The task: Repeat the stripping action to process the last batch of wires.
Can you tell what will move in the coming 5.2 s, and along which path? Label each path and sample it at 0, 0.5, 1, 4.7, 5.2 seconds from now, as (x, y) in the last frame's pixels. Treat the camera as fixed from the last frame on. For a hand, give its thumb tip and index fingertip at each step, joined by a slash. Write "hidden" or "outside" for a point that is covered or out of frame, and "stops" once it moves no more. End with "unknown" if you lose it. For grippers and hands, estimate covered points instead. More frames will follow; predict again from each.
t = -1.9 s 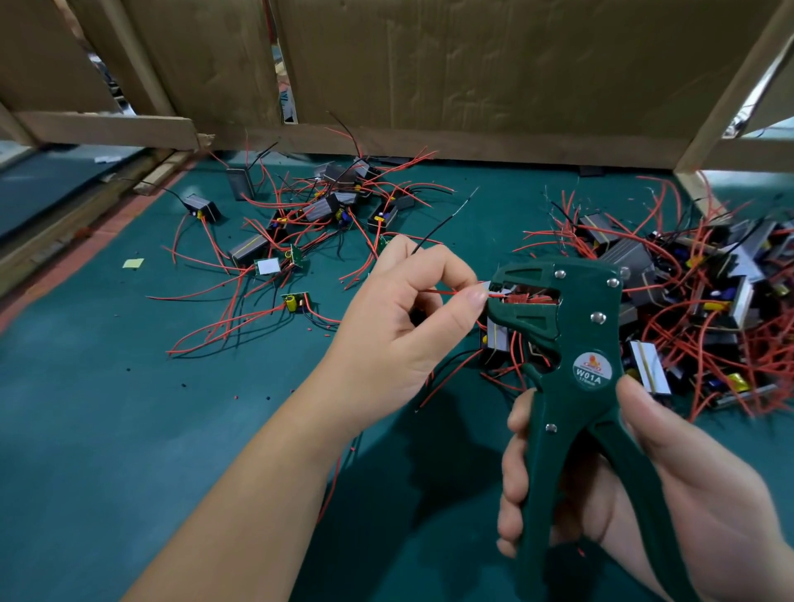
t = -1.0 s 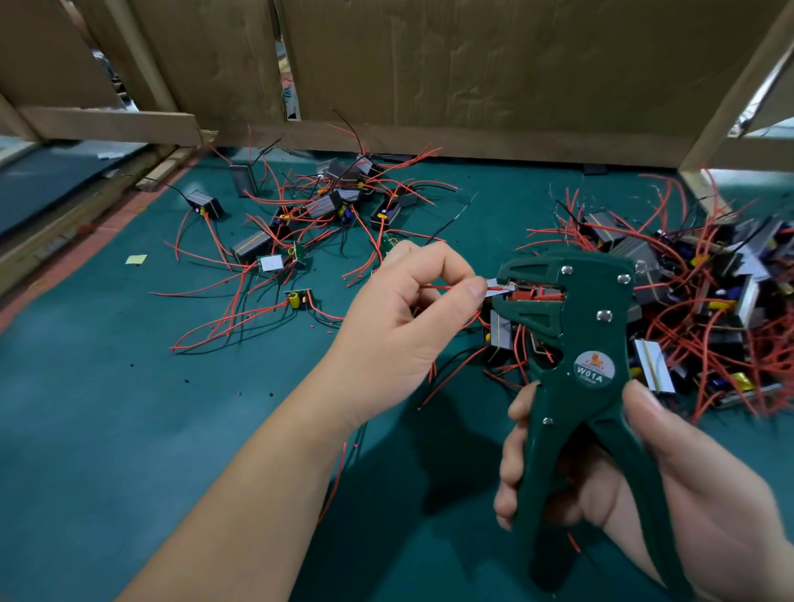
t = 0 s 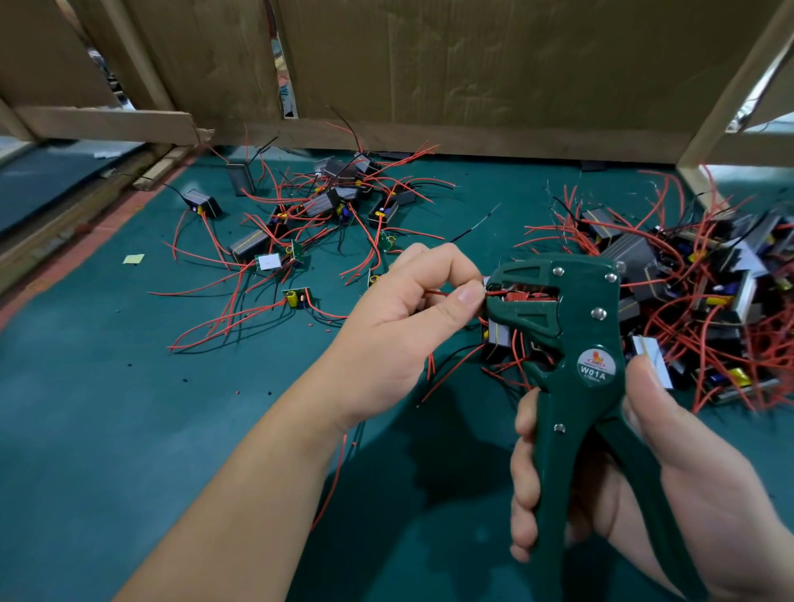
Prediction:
small module with red and black wires: hidden hidden hidden (370, 219) (404, 328)

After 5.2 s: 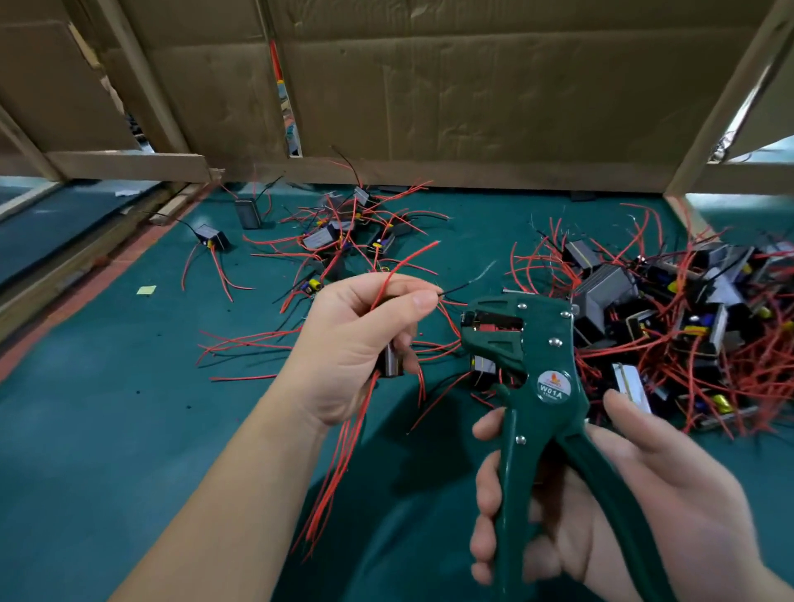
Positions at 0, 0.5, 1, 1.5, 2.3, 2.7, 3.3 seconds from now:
green wire stripper: (542, 397) hidden hidden hidden (583, 378) (540, 399) (530, 401)
small module with red and black wires: (388, 359) hidden hidden hidden (372, 366) (379, 366) (383, 371)

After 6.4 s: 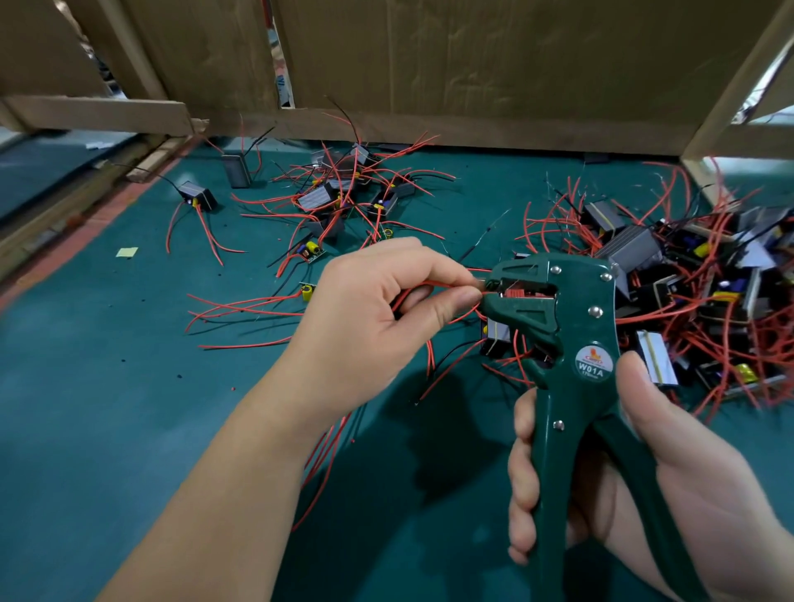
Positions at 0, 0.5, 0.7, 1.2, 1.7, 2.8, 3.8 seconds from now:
green wire stripper: hidden hidden hidden (609, 339) (702, 331) (665, 340) (657, 340)
small module with red and black wires: (391, 335) (392, 335) (395, 336) (366, 309) (427, 256) (334, 260) (334, 260)
yellow and black module with red wires: hidden hidden hidden (367, 353) (367, 353) (274, 187) (287, 222)
left hand: (471, 285)/(479, 284) (474, 288)/(473, 290) (483, 284)/(474, 287) (388, 284)/(399, 239) (410, 241)/(414, 180) (281, 193)/(262, 184) (464, 277)/(438, 208)

